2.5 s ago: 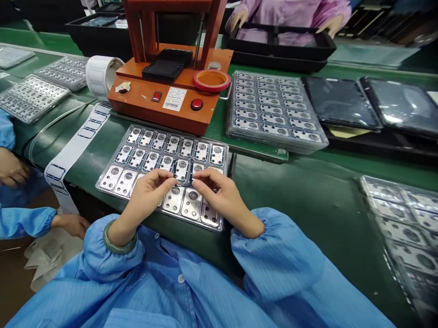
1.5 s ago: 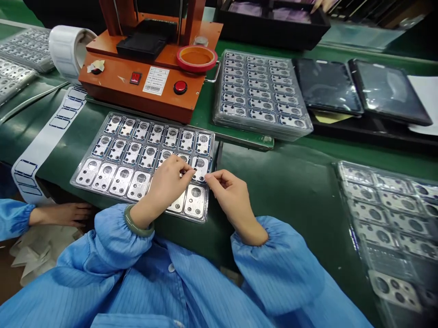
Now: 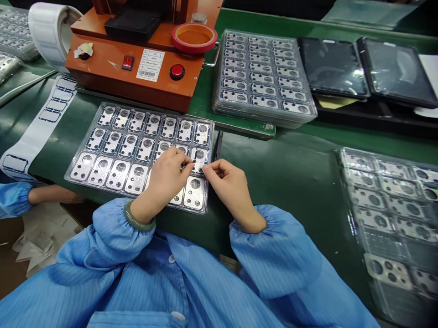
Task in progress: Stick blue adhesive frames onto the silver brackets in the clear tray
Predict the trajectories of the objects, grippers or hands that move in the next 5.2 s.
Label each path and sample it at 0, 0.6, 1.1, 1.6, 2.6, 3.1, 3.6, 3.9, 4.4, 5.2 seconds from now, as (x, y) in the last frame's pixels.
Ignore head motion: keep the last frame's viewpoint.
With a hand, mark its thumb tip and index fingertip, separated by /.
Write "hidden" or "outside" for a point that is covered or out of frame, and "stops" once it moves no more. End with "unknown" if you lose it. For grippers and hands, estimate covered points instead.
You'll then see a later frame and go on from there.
blue adhesive frame: (199, 161) (199, 161) (199, 160) (199, 161) (200, 157) (200, 155) (201, 148) (188, 156) (187, 159) (185, 161)
silver bracket: (199, 161) (199, 161) (199, 161) (199, 161) (199, 161) (199, 161) (201, 148) (188, 156) (187, 159) (185, 161)
left hand: (189, 164)/(190, 165) (190, 164)/(190, 166) (190, 164)/(189, 165) (189, 164)/(189, 165) (196, 164)/(193, 162) (196, 164)/(194, 158) (190, 164)/(191, 159) (167, 170)/(172, 156) (175, 167)/(177, 164) (174, 171)/(174, 169)
right hand: (204, 167)/(207, 175) (204, 167)/(207, 175) (203, 167)/(206, 173) (204, 171)/(207, 175) (200, 170)/(207, 174) (200, 168)/(207, 169) (199, 168)/(208, 164) (189, 171)/(196, 173) (190, 174)/(194, 176) (187, 178)/(192, 181)

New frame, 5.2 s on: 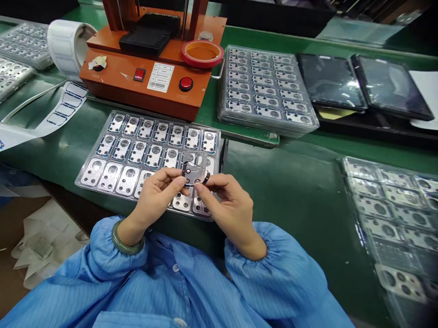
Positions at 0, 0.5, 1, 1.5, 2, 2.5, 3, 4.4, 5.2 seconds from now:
blue adhesive frame: (196, 169) (196, 173) (196, 174) (191, 177) (189, 179) (187, 180) (185, 183) (179, 186) (180, 181)
silver bracket: (195, 169) (194, 173) (194, 174) (190, 177) (189, 178) (186, 180) (184, 184) (179, 188) (179, 183)
left hand: (186, 178)/(184, 176) (179, 179)/(186, 180) (180, 178)/(182, 181) (175, 178)/(178, 185) (175, 178)/(180, 180) (176, 176)/(174, 188) (173, 175)/(180, 179) (166, 175)/(174, 181) (167, 168)/(172, 174)
right hand: (198, 186)/(203, 189) (197, 189)/(203, 192) (197, 190)/(202, 193) (195, 191)/(199, 195) (192, 193)/(197, 198) (190, 195)/(195, 202) (190, 198)/(194, 203) (184, 202)/(191, 205) (200, 206)/(193, 189)

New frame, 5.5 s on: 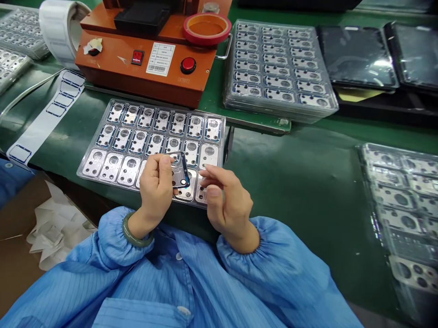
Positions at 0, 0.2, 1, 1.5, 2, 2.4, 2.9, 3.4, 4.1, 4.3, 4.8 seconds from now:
blue adhesive frame: (178, 169) (178, 170) (185, 175) (182, 173) stops
left hand: (166, 157)/(171, 163) (166, 158)/(171, 163) (176, 162)/(179, 167) (171, 160)/(176, 165) (172, 164)/(177, 165) (176, 161)/(179, 166) (177, 159)/(179, 167) (176, 158)/(179, 166) (171, 159)/(176, 164) stops
right hand: (206, 185)/(202, 168) (198, 182)/(196, 177) (199, 182)/(194, 186) (203, 177)/(201, 181) (192, 182)/(196, 182) (191, 185)/(194, 186) (193, 180)/(195, 180) (192, 180)/(195, 180) (197, 176)/(195, 179) (188, 182)/(191, 185) (187, 183)/(193, 191)

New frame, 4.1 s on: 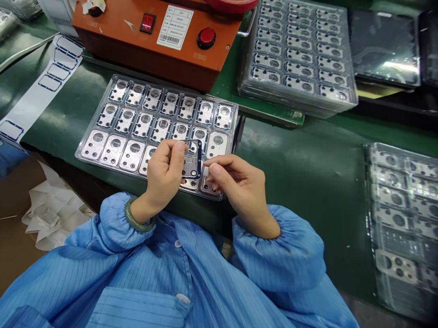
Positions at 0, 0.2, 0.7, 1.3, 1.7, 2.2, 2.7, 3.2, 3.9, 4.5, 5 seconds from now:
blue adhesive frame: (191, 159) (192, 160) (191, 162) (193, 162) (194, 163) (194, 163) (195, 165) (200, 174) (199, 177) stops
silver bracket: (191, 159) (191, 161) (191, 163) (193, 163) (194, 163) (194, 164) (195, 166) (200, 174) (199, 177) stops
left hand: (181, 144)/(184, 151) (181, 144)/(184, 151) (181, 146)/(185, 152) (182, 148)/(187, 153) (183, 148)/(187, 154) (183, 149)/(187, 153) (184, 152)/(189, 155) (195, 160)/(197, 162) (193, 164)/(195, 167) (186, 164)/(197, 165) (190, 162)/(195, 169)
right hand: (209, 164)/(205, 168) (199, 170)/(201, 174) (198, 172)/(202, 180) (198, 172)/(198, 178) (197, 171)/(199, 177) (199, 170)/(199, 178) (205, 166)/(203, 178) (212, 162)/(207, 171) (207, 167)/(206, 178) stops

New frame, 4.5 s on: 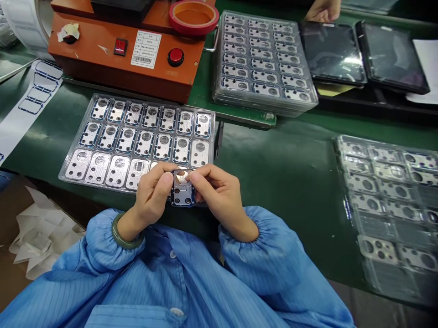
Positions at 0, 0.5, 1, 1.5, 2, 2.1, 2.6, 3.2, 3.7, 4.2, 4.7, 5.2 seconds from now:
blue adhesive frame: (183, 188) (181, 189) (182, 192) (180, 186) (192, 173) (192, 174) (194, 176) (195, 174) (182, 174) (174, 172) (158, 175) (155, 178)
silver bracket: (183, 188) (181, 189) (182, 192) (180, 186) (192, 173) (192, 174) (194, 176) (195, 174) (182, 175) (174, 172) (158, 175) (155, 178)
black tweezers: (219, 137) (219, 137) (219, 137) (219, 137) (219, 137) (219, 137) (219, 137) (219, 137) (219, 137) (219, 137) (233, 141) (236, 133)
left hand: (167, 175)/(179, 175) (170, 174)/(178, 178) (167, 172)/(174, 185) (170, 170)/(170, 177) (172, 176)/(171, 183) (175, 180)/(172, 186) (177, 185)/(172, 193) (180, 187)/(174, 194) (186, 177)/(181, 176) (177, 171)/(171, 174) (163, 171)/(155, 174) (163, 170)/(156, 166)
right hand: (190, 173)/(191, 184) (187, 174)/(189, 184) (185, 175)/(190, 188) (185, 179)/(189, 188) (197, 167)/(201, 175) (198, 167)/(202, 174) (199, 167)/(203, 175) (200, 165)/(203, 173) (193, 170)/(192, 178) (237, 142)/(216, 138) (239, 123)/(230, 115) (225, 136)/(213, 137)

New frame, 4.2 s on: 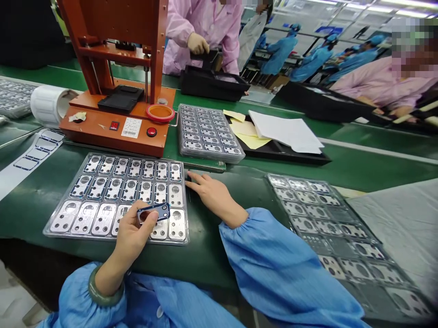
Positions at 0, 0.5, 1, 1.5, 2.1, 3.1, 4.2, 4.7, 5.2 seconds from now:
blue adhesive frame: (153, 213) (140, 217) (138, 220) (138, 221) (139, 221) (133, 225) (130, 225) stops
silver bracket: (153, 213) (140, 217) (138, 220) (138, 221) (139, 221) (133, 225) (130, 225) stops
black tweezers: (188, 177) (193, 186) (191, 182) (171, 208) (172, 210) (150, 252) (177, 197) stops
left hand: (155, 212)/(152, 216) (144, 212)/(138, 216) (145, 212)/(139, 209) (145, 215)/(140, 210) (146, 215)/(143, 207) (147, 218)/(142, 212) (144, 221)/(138, 211) stops
right hand: (200, 185)/(186, 182) (193, 174)/(188, 169) (184, 184)/(178, 184) (154, 211)/(158, 212) (155, 211)/(158, 215) (149, 228)/(153, 237) (159, 205)/(162, 202) stops

